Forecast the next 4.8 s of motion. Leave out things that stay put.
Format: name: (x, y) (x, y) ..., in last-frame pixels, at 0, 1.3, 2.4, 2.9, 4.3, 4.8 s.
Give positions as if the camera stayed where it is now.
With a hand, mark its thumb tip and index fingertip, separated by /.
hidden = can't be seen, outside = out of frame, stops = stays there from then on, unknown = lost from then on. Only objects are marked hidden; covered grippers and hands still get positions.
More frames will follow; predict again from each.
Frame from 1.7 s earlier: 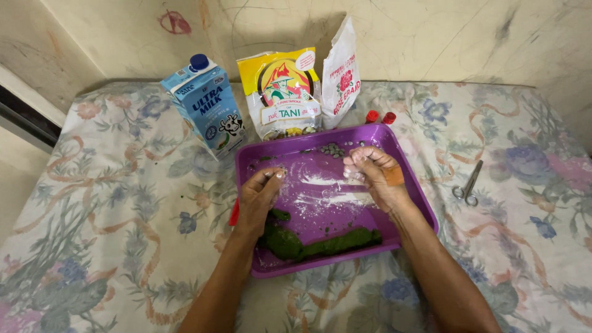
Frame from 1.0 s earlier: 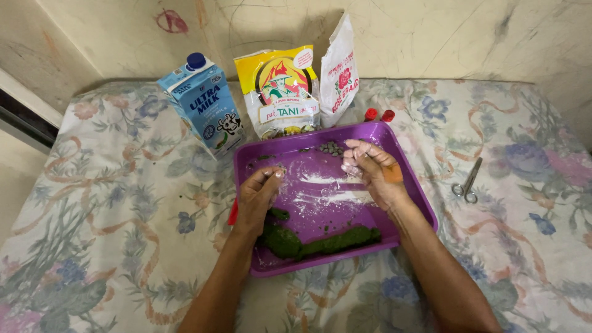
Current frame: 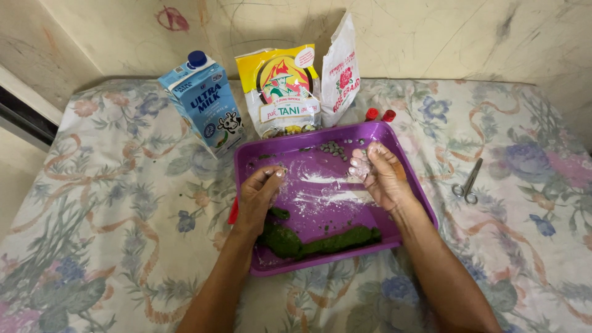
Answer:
left hand: (280, 173)/(284, 172) (280, 173)/(284, 172) (299, 195)/(302, 176) (307, 195)/(306, 178) (308, 195)/(306, 184) (303, 196)/(303, 188)
right hand: (370, 149)/(369, 150) (356, 152)/(351, 144) (321, 186)/(317, 170) (312, 195)/(306, 190) (309, 198)/(305, 189) (327, 179)/(329, 167)

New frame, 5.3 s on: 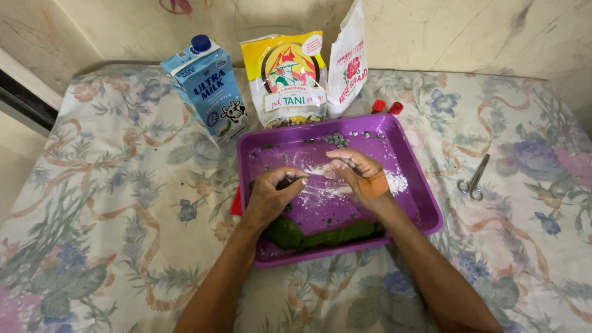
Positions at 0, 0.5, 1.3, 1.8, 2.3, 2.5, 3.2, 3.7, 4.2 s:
tiny green dough ball: (337, 162) (348, 163) (350, 159) (346, 162) (338, 161) (345, 158) (352, 156) (346, 157) (340, 159)
right hand: (332, 168)/(326, 155) (338, 164)/(334, 161) (338, 161)/(331, 154) (337, 163)/(329, 155) (339, 165)/(339, 158) (344, 158)/(347, 157) (353, 155)/(348, 150) (345, 156)/(341, 149) (341, 161)/(340, 150)

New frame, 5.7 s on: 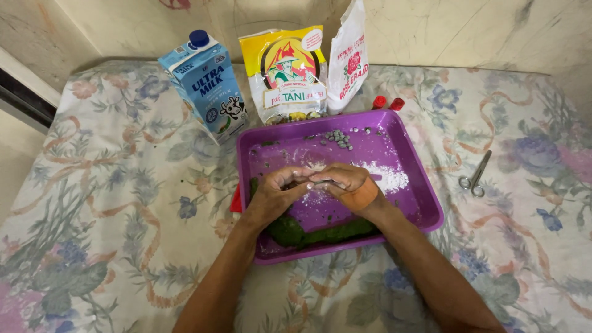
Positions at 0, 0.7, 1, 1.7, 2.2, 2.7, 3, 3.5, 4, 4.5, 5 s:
small strip of green dough: (302, 179) (302, 181) (303, 183) (310, 177) (300, 180) (290, 181) stops
tiny green dough ball: hidden hidden hidden hidden hidden (326, 170) (332, 162) (354, 149) (360, 149) stops
right hand: (320, 184)/(314, 178) (317, 184)/(310, 175) (319, 182)/(314, 176) (315, 187)/(313, 171) (313, 180)/(316, 167) (358, 199)/(328, 168) (334, 165)/(334, 153) (356, 148)/(363, 153) (359, 148)/(353, 145) (363, 144)/(360, 143) (359, 144)/(355, 140)

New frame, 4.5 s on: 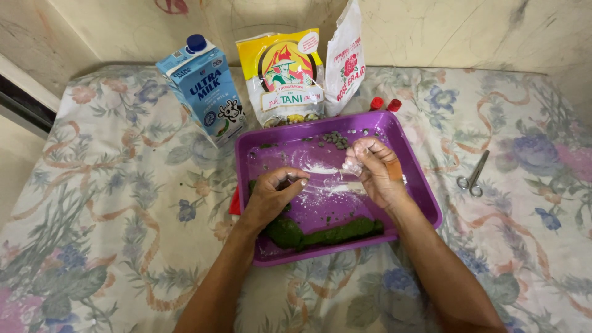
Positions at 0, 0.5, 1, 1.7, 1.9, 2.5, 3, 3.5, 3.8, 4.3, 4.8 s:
small strip of green dough: (290, 179) (289, 179) (288, 181) (289, 178) (289, 178) (289, 178) (288, 179) (297, 176) (308, 181) (311, 180) (300, 184)
right hand: (360, 145)/(358, 144) (357, 145)/(353, 141) (357, 145)/(352, 141) (361, 147)/(354, 144) (351, 150)/(350, 147) (355, 148)/(346, 137) (329, 178)/(323, 175) (318, 183)/(315, 165) (317, 186)/(308, 177) (318, 182)/(309, 173) (317, 185)/(308, 179)

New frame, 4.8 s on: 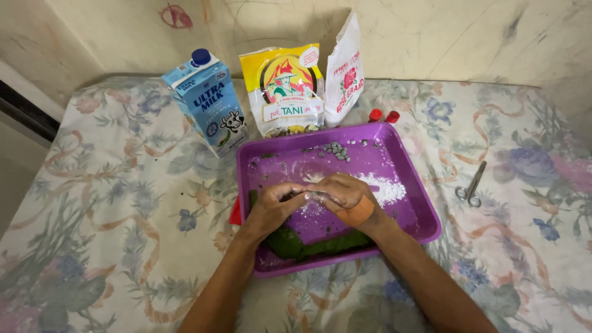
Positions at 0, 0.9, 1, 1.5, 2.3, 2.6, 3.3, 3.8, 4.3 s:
small strip of green dough: (301, 193) (300, 193) (300, 192) (288, 191) stops
tiny green dough ball: hidden hidden hidden (325, 188) (329, 175) (322, 183) stops
right hand: (317, 195)/(308, 189) (316, 195)/(309, 188) (316, 192)/(312, 180) (317, 194)/(316, 186) (322, 180)/(320, 168) (332, 179)/(322, 177) (325, 182)/(323, 178) (329, 180)/(325, 175) (325, 183)/(331, 180)

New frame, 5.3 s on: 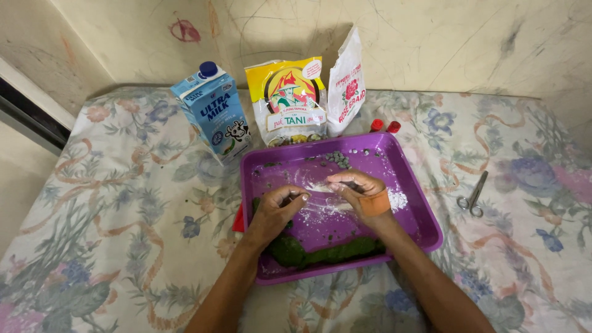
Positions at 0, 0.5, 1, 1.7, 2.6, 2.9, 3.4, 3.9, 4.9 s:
tiny green dough ball: (334, 183) (339, 177) (342, 177) (343, 176) (346, 175) (341, 175) (339, 178) hidden hidden
right hand: (330, 189)/(329, 180) (337, 183)/(329, 172) (338, 178)/(329, 174) (340, 179)/(338, 168) (341, 176)/(333, 168) (341, 178)/(339, 172) (339, 182)/(334, 177) (323, 199)/(320, 191) (320, 204)/(312, 197)

